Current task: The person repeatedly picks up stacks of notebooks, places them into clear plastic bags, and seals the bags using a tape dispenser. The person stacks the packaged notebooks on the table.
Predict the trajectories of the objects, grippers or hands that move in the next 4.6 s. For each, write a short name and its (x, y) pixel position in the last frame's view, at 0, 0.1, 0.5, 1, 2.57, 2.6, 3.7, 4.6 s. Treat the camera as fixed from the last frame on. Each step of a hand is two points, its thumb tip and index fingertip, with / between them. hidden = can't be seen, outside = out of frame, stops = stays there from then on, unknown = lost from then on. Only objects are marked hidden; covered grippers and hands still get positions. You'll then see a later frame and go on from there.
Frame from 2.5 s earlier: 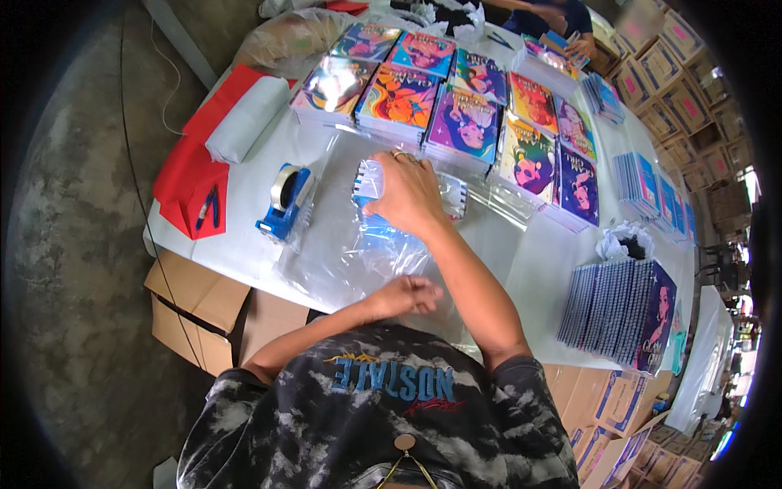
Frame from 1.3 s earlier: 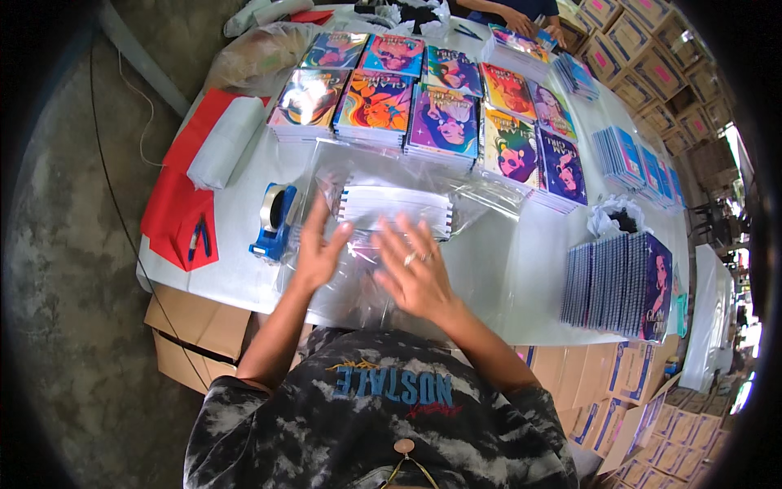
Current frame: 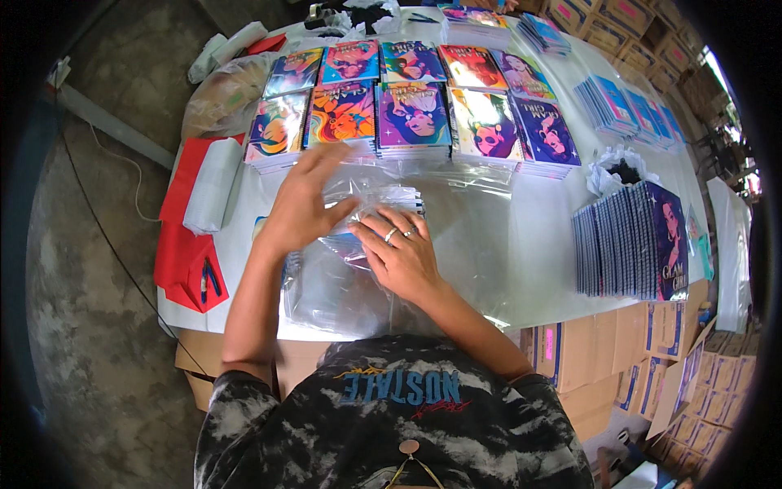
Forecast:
tall stack of dark purple spiral notebooks: (629, 242) (629, 242) (629, 242) (629, 242) (629, 242) (629, 242) (650, 244) (643, 250)
left hand: (341, 180)/(341, 139) (327, 157)/(333, 130) (365, 226)/(376, 207) (267, 264)/(258, 258) (362, 257)/(349, 270) (358, 261)/(344, 269) (658, 161)/(651, 165) (546, 181)/(543, 182)
right hand: (370, 246)/(355, 229) (372, 246)/(357, 229) (386, 230)/(390, 204) (386, 233)/(385, 241) (383, 243)/(361, 189) (381, 238)/(361, 186) (690, 298)/(690, 278) (542, 259)/(556, 250)

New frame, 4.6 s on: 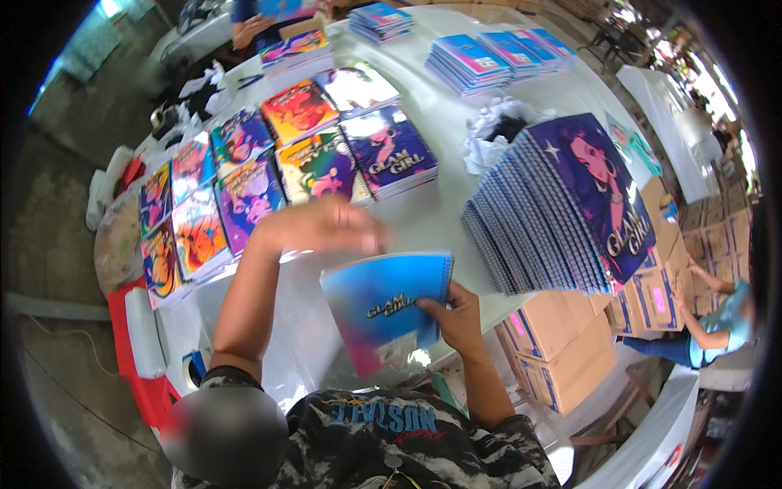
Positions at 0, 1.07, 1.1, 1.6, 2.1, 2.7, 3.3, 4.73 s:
notebook with blue and pink back cover: (389, 308) (298, 320) (296, 320) (293, 320) (293, 320) (293, 320) hidden hidden
cream notebook with girl in sunglasses: (320, 169) (288, 333) (284, 333) (264, 329) (264, 329) hidden hidden hidden
orange illustrated notebook: (199, 232) (199, 232) (199, 232) (196, 234) (279, 336) (279, 336) hidden hidden
purple illustrated notebook: (250, 199) (250, 199) (250, 199) (254, 204) (245, 182) (372, 179) (323, 348) (323, 348)
green and blue illustrated notebook: (241, 138) (241, 138) (241, 138) (241, 138) (241, 138) (241, 138) (241, 138) (263, 109)
left hand: (375, 228)/(381, 223) (266, 342)/(270, 320) (265, 343)/(266, 320) (216, 263)/(205, 242) (241, 299)/(223, 286) (154, 279)/(149, 276) (224, 304)/(217, 272) (220, 156)/(191, 168)
right hand: (420, 301)/(435, 279) (334, 294)/(334, 295) (335, 294)/(337, 293) (267, 207)/(286, 166) (265, 181)/(269, 167) (425, 215)/(406, 188) (294, 267)/(295, 246) (282, 102)/(290, 91)

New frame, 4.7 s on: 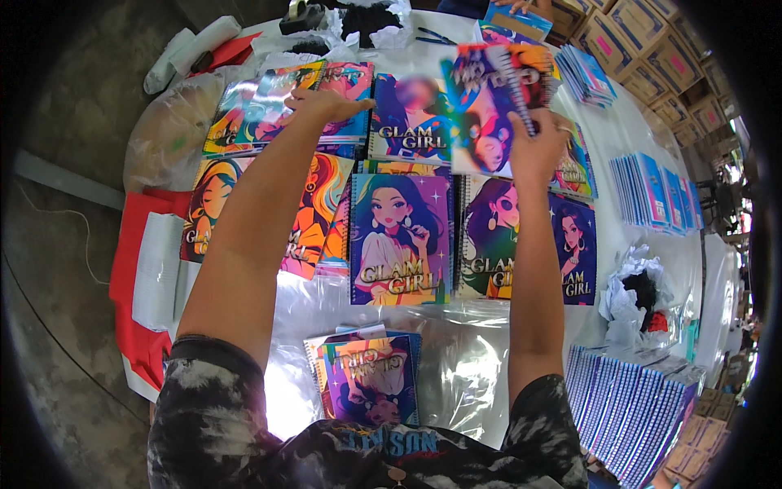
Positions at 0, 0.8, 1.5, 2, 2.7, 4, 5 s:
green and blue illustrated notebook: (489, 110) outside (478, 482) (387, 396) hidden hidden hidden
pink and blue illustrated notebook: (332, 100) (356, 388) (359, 412) hidden hidden hidden hidden
pastel green and purple notebook: (574, 161) (574, 161) (574, 161) (574, 161) outside hidden hidden
bundle of assorted notebooks with blue and pink back: hidden hidden hidden hidden hidden (377, 470) (363, 376)
left hand: (368, 107)/(314, 94) (267, 376)/(278, 336) (314, 414)/(340, 407) (386, 415)/(383, 384) (368, 465)/(339, 449) (353, 482)/(302, 412) (342, 395)/(337, 390)
right hand: (510, 118)/(529, 115) (605, 452)/(588, 449) (527, 445)/(529, 428) (561, 234)/(572, 226) outside outside/(436, 429) (380, 388)/(394, 389)

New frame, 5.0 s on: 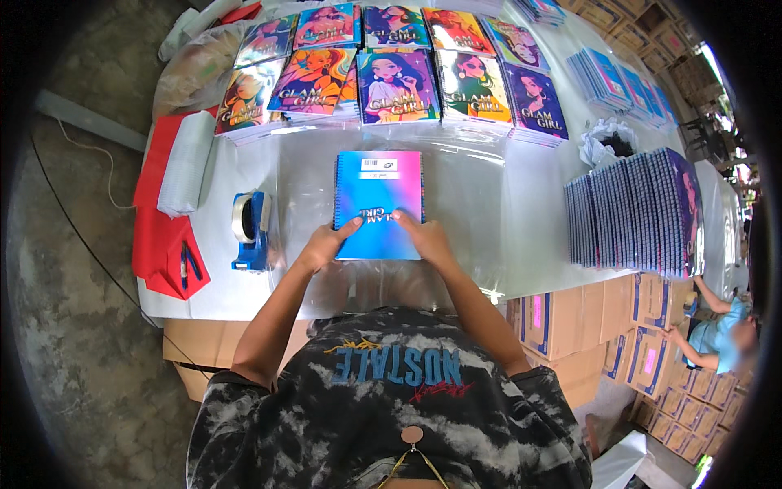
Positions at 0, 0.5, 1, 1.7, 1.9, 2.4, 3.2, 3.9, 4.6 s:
bundle of assorted notebooks with blue and pink back: (379, 204) (388, 207) stops
left hand: (361, 221)/(356, 239) (369, 221)/(364, 235) (378, 222)/(366, 231) (353, 205)/(344, 185) (306, 206)/(288, 194) (301, 201)/(278, 191) (295, 200)/(289, 197) stops
right hand: (396, 216)/(409, 237) (408, 215)/(417, 236) (415, 220)/(427, 237) (432, 207)/(435, 191) (489, 227)/(500, 218) (493, 225)/(516, 222) (500, 227)/(505, 223) (485, 228)/(490, 229) (484, 230)/(488, 230)

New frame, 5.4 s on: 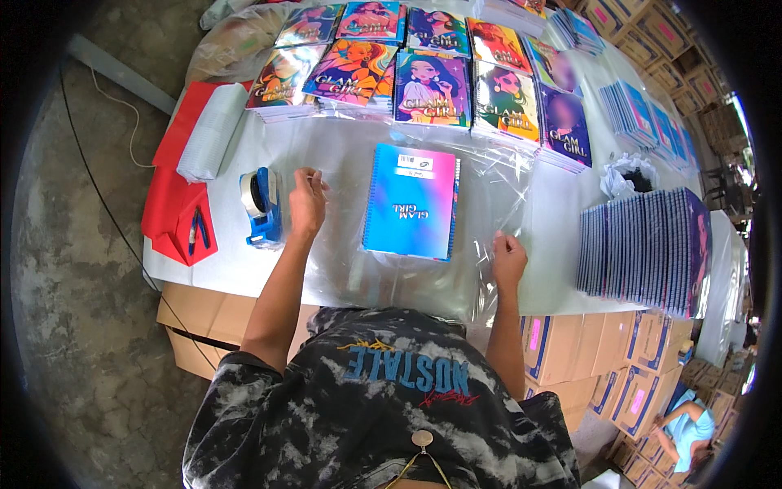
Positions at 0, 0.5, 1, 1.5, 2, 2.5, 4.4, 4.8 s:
bundle of assorted notebooks with blue and pink back: (411, 202) (411, 202) (409, 217) (408, 221) (407, 216) (410, 222) (410, 215) (404, 195)
clear plastic wrapping sheet: (411, 214) (412, 213) (410, 218) (409, 222) (412, 217) (413, 225) (411, 220) (404, 197)
left hand: (323, 176)/(319, 178) (346, 205)/(336, 210) (418, 247)/(423, 220) (425, 67)/(417, 60) (376, 125)/(371, 116) (405, 214)/(401, 178) (372, 199)/(351, 189) (352, 209)/(348, 179)
right hand: (497, 236)/(499, 239) (477, 216)/(482, 230) (414, 229)/(413, 238) (400, 227)/(406, 229) (400, 223)/(406, 227) (398, 228)/(402, 227) (421, 222)/(451, 167) (433, 219)/(468, 168)

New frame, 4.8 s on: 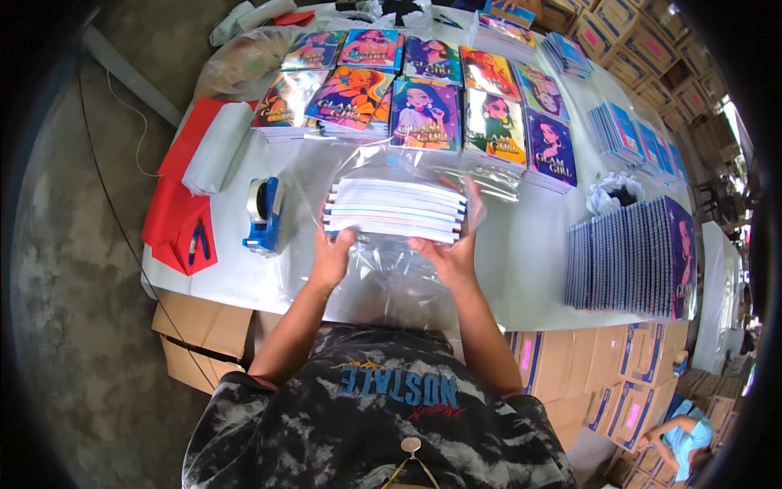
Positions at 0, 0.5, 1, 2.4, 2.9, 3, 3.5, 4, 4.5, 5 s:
bundle of assorted notebooks with blue and pink back: (396, 210) (384, 205) (386, 202) (387, 207) (389, 208) (390, 206) (370, 194) (356, 195) (365, 195) (364, 186)
clear plastic wrapping sheet: (396, 210) (384, 201) (386, 193) (385, 210) (388, 213) (389, 211) (358, 197) (354, 178) (365, 189) (365, 180)
left hand: (347, 221)/(344, 194) (389, 230)/(379, 200) (373, 139)/(374, 106) (238, 260)/(243, 260) (388, 231)/(385, 257) (379, 241)/(375, 263) (338, 227)/(351, 213) (291, 124)/(273, 108) (340, 211)/(329, 188) (341, 167)/(337, 131)
right hand: (422, 230)/(455, 183) (417, 196)/(440, 171) (396, 222)/(383, 202) (402, 222)/(401, 227) (402, 229)/(394, 208) (397, 236)/(390, 199) (421, 228)/(440, 169) (480, 95)/(478, 92) (356, 187)/(360, 153) (367, 216)/(364, 192)

